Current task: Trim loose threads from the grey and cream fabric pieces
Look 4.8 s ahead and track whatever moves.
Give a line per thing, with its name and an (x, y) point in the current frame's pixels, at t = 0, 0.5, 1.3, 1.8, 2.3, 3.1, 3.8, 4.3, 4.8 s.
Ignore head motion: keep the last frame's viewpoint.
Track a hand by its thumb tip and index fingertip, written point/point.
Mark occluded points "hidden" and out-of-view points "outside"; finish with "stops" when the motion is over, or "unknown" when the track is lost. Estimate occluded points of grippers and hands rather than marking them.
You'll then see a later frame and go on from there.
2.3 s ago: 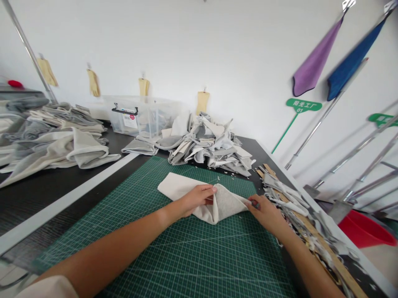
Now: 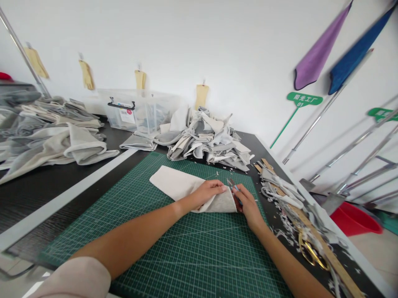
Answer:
right hand: (235, 190)/(236, 197) (235, 191)/(232, 200) (236, 195)/(234, 203) (234, 196)/(234, 205) stops

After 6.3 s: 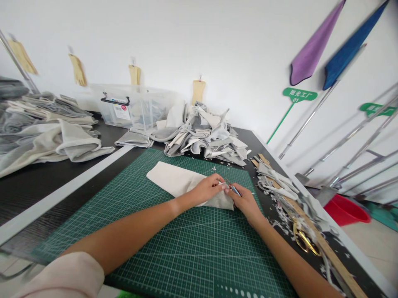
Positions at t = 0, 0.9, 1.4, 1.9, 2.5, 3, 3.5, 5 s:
grey and cream fabric piece: (190, 184) (229, 181) (213, 190) (212, 196) (210, 199) stops
blue thread snips: (235, 190) (293, 168) (272, 175) (219, 168) (211, 170) stops
left hand: (225, 187)/(225, 184) (174, 168)/(182, 164) (181, 161)/(187, 155) (199, 168)/(202, 168) (202, 172)/(203, 174) (202, 175)/(204, 176) stops
right hand: (227, 188)/(230, 195) (281, 169)/(289, 177) (266, 179)/(277, 188) (210, 169)/(212, 171) (204, 169)/(206, 175) (203, 170)/(203, 173) (203, 170)/(204, 174) (205, 170)/(206, 177)

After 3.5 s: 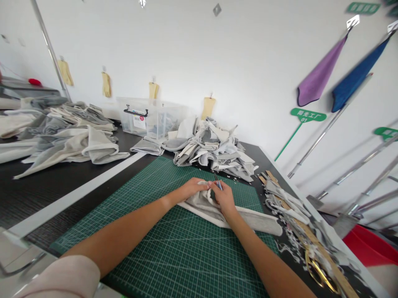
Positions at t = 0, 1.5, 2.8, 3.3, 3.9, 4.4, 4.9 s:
right hand: (211, 182)/(211, 186) (213, 182)/(213, 189) (213, 181)/(219, 192) (212, 182)/(213, 184) (214, 180)/(212, 183) (214, 180)/(212, 188) (217, 181)/(213, 192)

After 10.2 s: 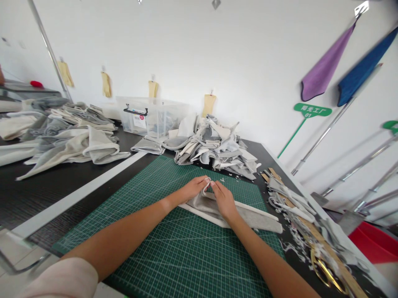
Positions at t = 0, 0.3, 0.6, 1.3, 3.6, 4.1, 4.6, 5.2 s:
grey and cream fabric piece: (216, 211) (216, 211) (216, 212) (221, 211) (294, 161) (260, 151) (233, 209) (227, 220)
blue thread snips: (212, 182) (212, 182) (213, 180) (221, 181) hidden hidden (301, 212) (225, 188)
left hand: (210, 179)/(206, 189) (210, 181)/(207, 190) (211, 181)/(208, 190) (212, 184)/(211, 183) (207, 83)/(213, 98) (203, 91)/(203, 95) (206, 176)/(206, 177) (215, 190)/(215, 191)

